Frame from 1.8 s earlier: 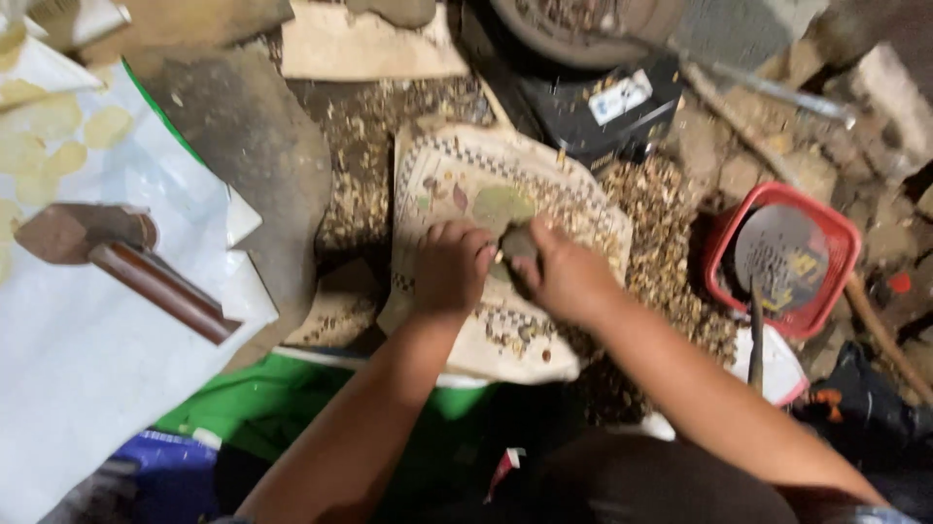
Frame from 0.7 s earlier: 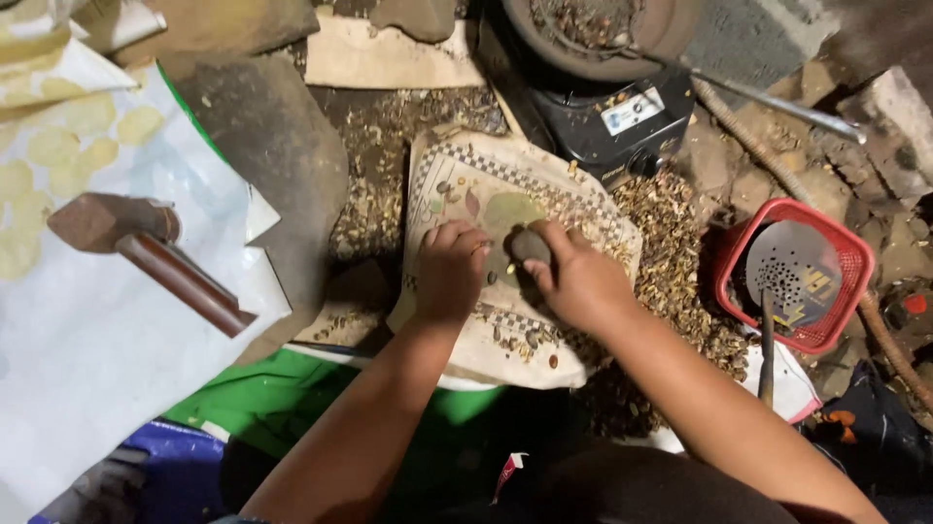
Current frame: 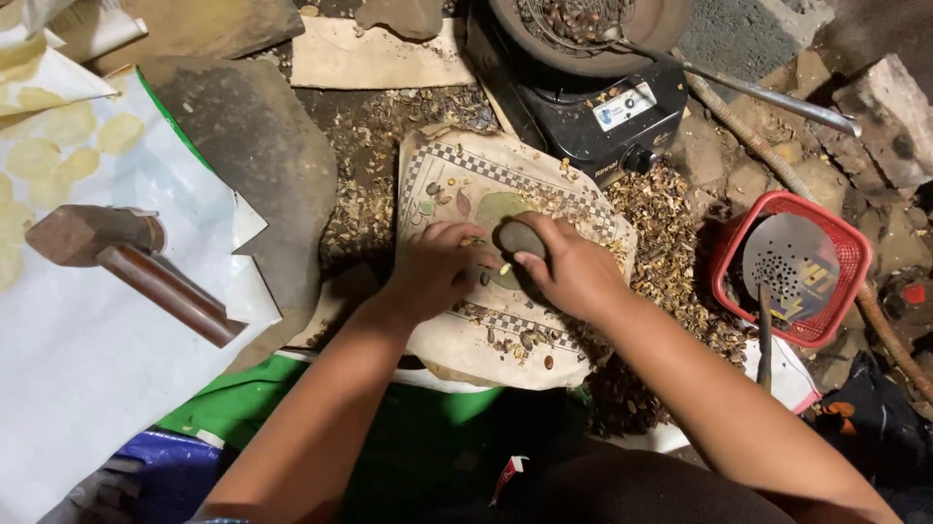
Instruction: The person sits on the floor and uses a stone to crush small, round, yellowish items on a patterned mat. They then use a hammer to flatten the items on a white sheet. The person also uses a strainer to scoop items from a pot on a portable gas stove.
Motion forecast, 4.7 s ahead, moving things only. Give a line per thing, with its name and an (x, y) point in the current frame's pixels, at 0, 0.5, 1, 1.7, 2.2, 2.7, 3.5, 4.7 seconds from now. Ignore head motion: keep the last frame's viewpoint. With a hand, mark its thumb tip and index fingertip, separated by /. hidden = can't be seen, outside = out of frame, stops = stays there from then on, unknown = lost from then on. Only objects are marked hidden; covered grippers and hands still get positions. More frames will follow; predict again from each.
round gray stone: (520, 240) (521, 244) (522, 256) (505, 236) (487, 238) (485, 233) (500, 225) (503, 252)
left hand: (477, 287)/(491, 263) (501, 259)/(495, 236) (491, 255)/(486, 244) (472, 247)/(470, 242) (462, 253)/(462, 245) (460, 245)/(457, 247) (463, 241)/(462, 232) (475, 256)/(469, 244)
right hand: (521, 260)/(520, 217) (520, 259)/(526, 224) (527, 276)/(521, 240) (509, 253)/(507, 218) (493, 260)/(488, 221) (486, 248)/(489, 217) (504, 246)/(507, 214) (512, 274)/(507, 232)

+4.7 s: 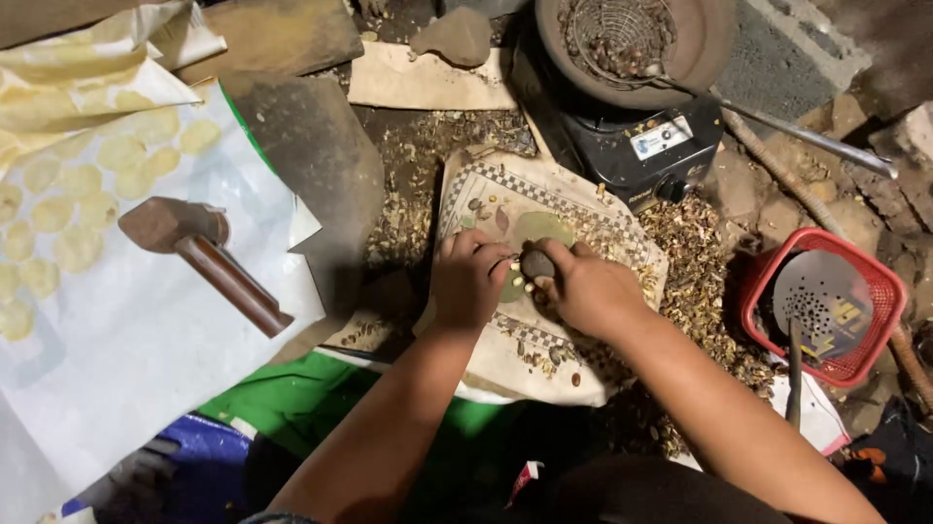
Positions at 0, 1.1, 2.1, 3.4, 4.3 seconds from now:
round gray stone: (538, 263) (509, 251) (524, 244) (582, 220) (618, 236)
left hand: (510, 267)/(505, 255) (480, 267)/(483, 254) (487, 267)/(481, 230) (494, 273)/(477, 235) (501, 302)/(497, 290)
right hand: (546, 285)/(542, 244) (514, 276)/(507, 235) (522, 262)/(536, 241) (567, 247)/(569, 201) (535, 304)/(530, 308)

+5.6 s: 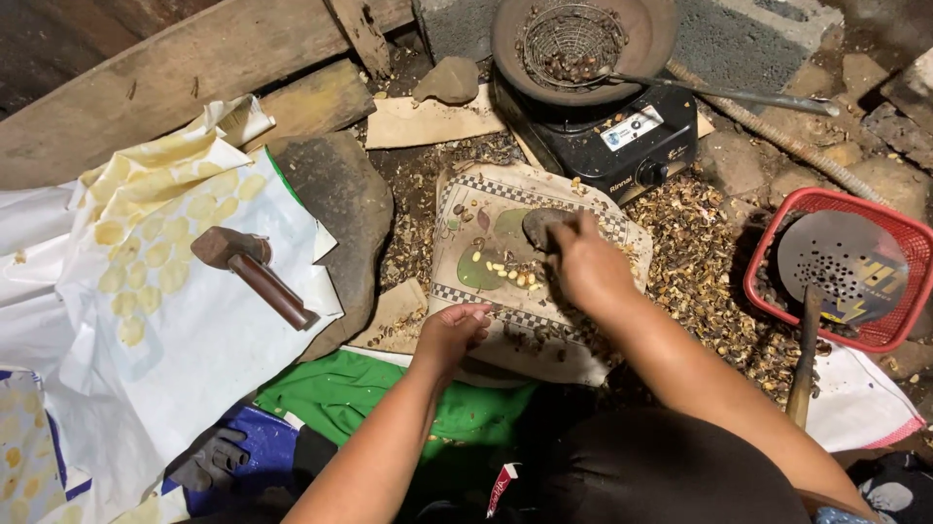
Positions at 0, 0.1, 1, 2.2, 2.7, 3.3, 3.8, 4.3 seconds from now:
handful of pale yellow kernels: (509, 274) (509, 274) (509, 274) (509, 274) (498, 270) (535, 266) (512, 269) (470, 284)
left hand: (481, 317)/(485, 308) (483, 324)/(488, 308) (473, 308)/(490, 301) (471, 286)/(483, 274) (475, 268)/(480, 257) (495, 283)/(493, 278) (489, 277)/(491, 262) (463, 266)/(475, 267)
right hand: (551, 264)/(549, 233) (541, 255)/(550, 255) (555, 269)/(565, 264) (533, 291)/(532, 286) (521, 275)/(525, 279) (550, 266)/(524, 259) (545, 266)/(521, 256) (539, 253)/(539, 252)

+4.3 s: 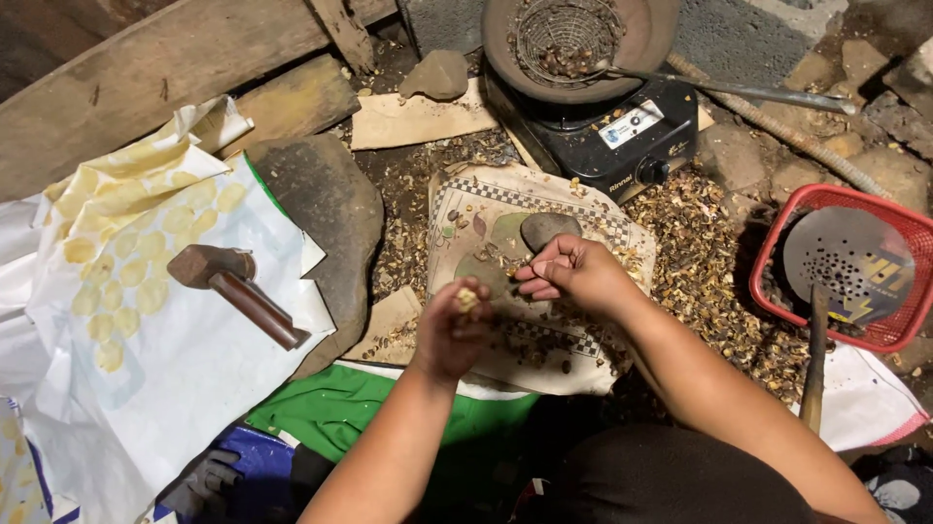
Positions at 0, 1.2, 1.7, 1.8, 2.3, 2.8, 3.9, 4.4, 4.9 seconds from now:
brown metal hammer: (230, 287) (230, 287) (239, 261) (281, 265) (207, 216) (233, 206) (248, 212) (237, 206) (226, 225)
handful of pale yellow kernels: (466, 300) (95, 292) (165, 267) (163, 268) (162, 290) stops
left hand: (459, 279)/(471, 280) (87, 270)/(94, 272) (180, 275)/(168, 259) (180, 270)/(164, 258) (242, 230)/(241, 229) (212, 261)/(196, 252) (190, 276)/(166, 265) (230, 258)/(227, 250) (210, 246)/(198, 231)
right hand: (540, 265)/(539, 264) (339, 311)/(343, 300) (270, 276)/(294, 249) (313, 281)/(336, 265) (243, 237)/(278, 221) (265, 217)/(288, 199) (278, 227)/(301, 203) (264, 217)/(293, 197) (263, 240)/(277, 216)

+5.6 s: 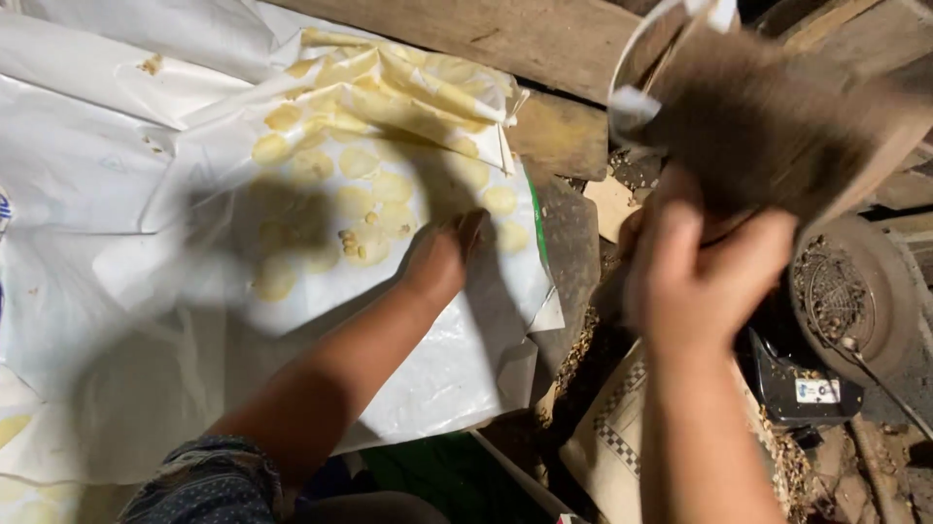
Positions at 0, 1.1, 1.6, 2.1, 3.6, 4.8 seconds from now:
brown metal hammer: (758, 167) (592, 181) (487, 250) (509, 237) (514, 245) (627, 193)
left hand: (477, 235)/(482, 217) (445, 249)/(442, 244) (379, 233)/(376, 215) (394, 226)/(395, 229) (368, 236)/(364, 228) (408, 257)/(408, 234)
right hand: (686, 190)/(720, 189) (534, 211)/(575, 232) (479, 275)/(501, 260) (494, 265)/(522, 254) (497, 263)/(527, 262) (560, 223)/(579, 228)

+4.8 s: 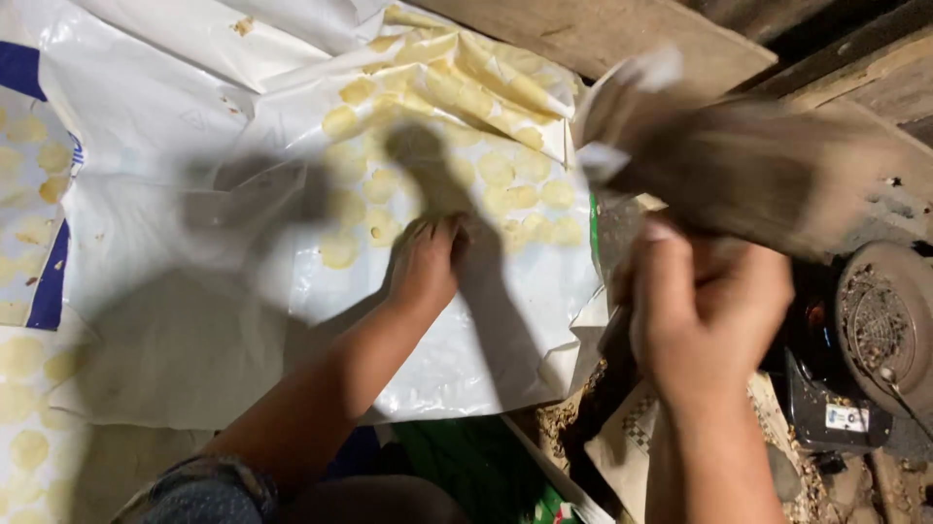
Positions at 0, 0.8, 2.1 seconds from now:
brown metal hammer: (722, 196) (514, 251) (473, 240)
left hand: (458, 242)/(461, 220) (401, 249)/(407, 246) (385, 224)/(393, 202)
right hand: (644, 221)/(665, 227) (503, 272)/(528, 264) (468, 263)/(495, 253)

